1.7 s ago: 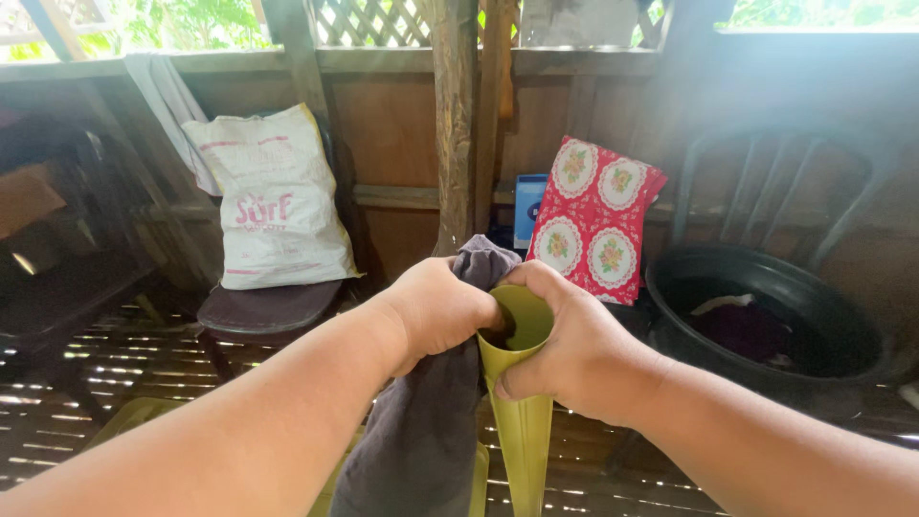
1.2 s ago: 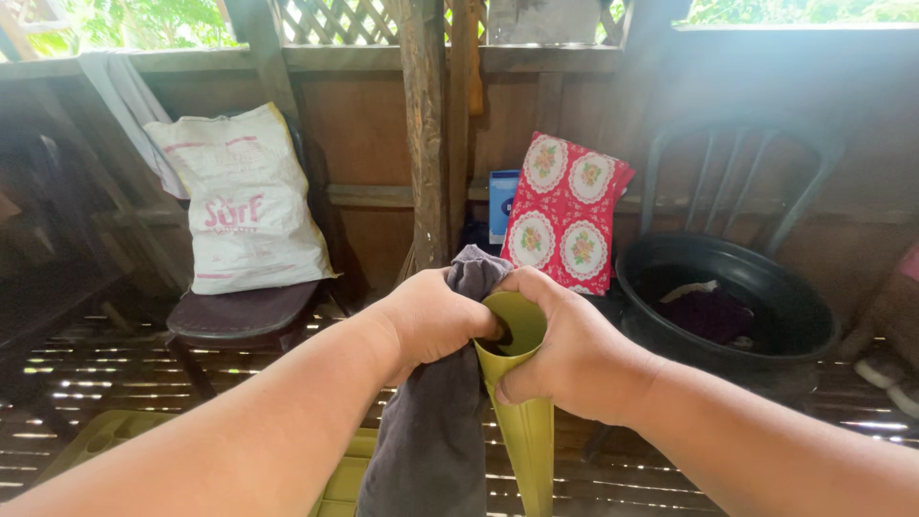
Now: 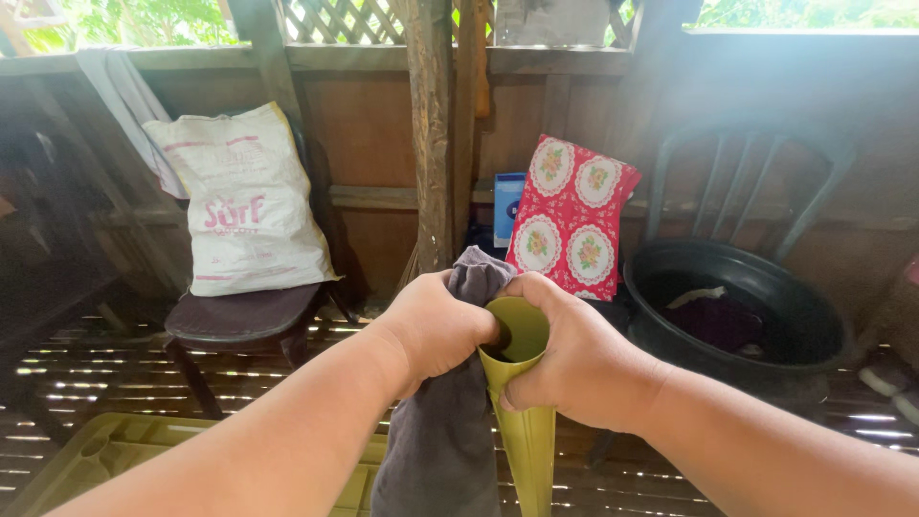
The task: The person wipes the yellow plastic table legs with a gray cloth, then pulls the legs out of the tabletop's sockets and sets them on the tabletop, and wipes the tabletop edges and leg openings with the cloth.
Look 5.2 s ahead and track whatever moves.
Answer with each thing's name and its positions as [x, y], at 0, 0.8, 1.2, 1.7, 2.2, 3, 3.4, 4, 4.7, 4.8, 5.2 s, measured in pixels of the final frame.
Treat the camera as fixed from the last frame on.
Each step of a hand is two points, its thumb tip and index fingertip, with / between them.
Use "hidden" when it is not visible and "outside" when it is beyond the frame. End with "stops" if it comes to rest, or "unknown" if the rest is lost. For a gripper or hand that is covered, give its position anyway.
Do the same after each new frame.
yellow plastic table leg: [526, 424] [502, 401] [524, 388] [555, 393] [558, 374] [534, 351] [537, 304] [535, 242] [582, 201] [579, 192] [559, 169]
gray cloth: [445, 409] [414, 386] [438, 367] [470, 356] [468, 340] [441, 325] [468, 353] [499, 353] [582, 251] [575, 226] [550, 189]
left hand: [499, 331]/[507, 308] [454, 266]/[464, 249] [476, 259]/[488, 237] [520, 256]/[528, 242] [501, 212]/[506, 197] [462, 142]/[469, 153] [471, 171]/[506, 176] [569, 253]/[551, 219] [609, 122]/[578, 74] [590, 79]/[555, 41] [553, 26]/outside
right hand: [506, 402]/[489, 313] [475, 397]/[470, 273] [495, 390]/[488, 292] [527, 389]/[524, 292] [525, 374]/[537, 293] [521, 412]/[516, 350] [514, 394]/[489, 338] [532, 338]/[509, 310] [582, 308]/[549, 245] [581, 303]/[556, 235] [580, 293]/[574, 245]

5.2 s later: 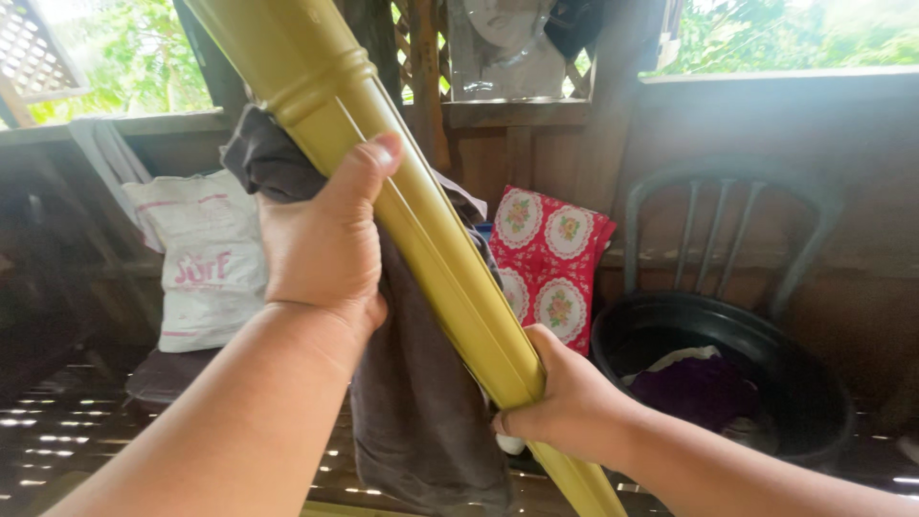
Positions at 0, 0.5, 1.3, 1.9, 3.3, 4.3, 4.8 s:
yellow plastic table leg: [448, 287] [449, 284] [550, 223] [574, 166] [642, 236] [691, 298] [754, 302]
gray cloth: [409, 330] [395, 331] [495, 363] [490, 359] [398, 285] [397, 339] [418, 376]
left hand: [384, 146]/[347, 110] [360, 138]/[336, 113] [493, 310]/[524, 241] [532, 374]/[524, 293] [428, 316]/[400, 249] [390, 209]/[362, 193] [443, 279]/[425, 263]
right hand: [496, 425]/[504, 351] [505, 429]/[509, 350] [531, 346]/[529, 270] [525, 274]/[524, 240] [561, 229]/[549, 240] [617, 239]/[588, 263] [649, 271]/[648, 294]

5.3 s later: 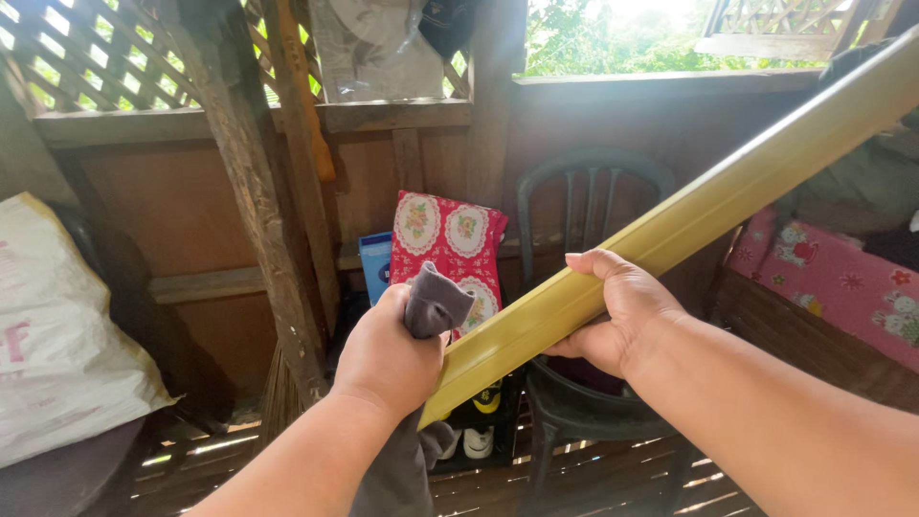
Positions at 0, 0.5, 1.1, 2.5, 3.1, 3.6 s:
yellow plastic table leg: [682, 227] [656, 194] [513, 208] [490, 252] [536, 235] [518, 222]
gray cloth: [402, 445] [394, 419] [456, 332] [437, 350] [473, 318] [507, 343]
left hand: [436, 324]/[427, 306] [429, 303]/[411, 291] [437, 179]/[491, 203] [351, 146]/[432, 164] [502, 250]/[457, 161] [546, 257]/[523, 222]
right hand: [574, 255]/[578, 270] [554, 268]/[571, 258] [493, 342]/[492, 276] [476, 381]/[466, 296] [483, 367]/[484, 282] [486, 366]/[478, 292]

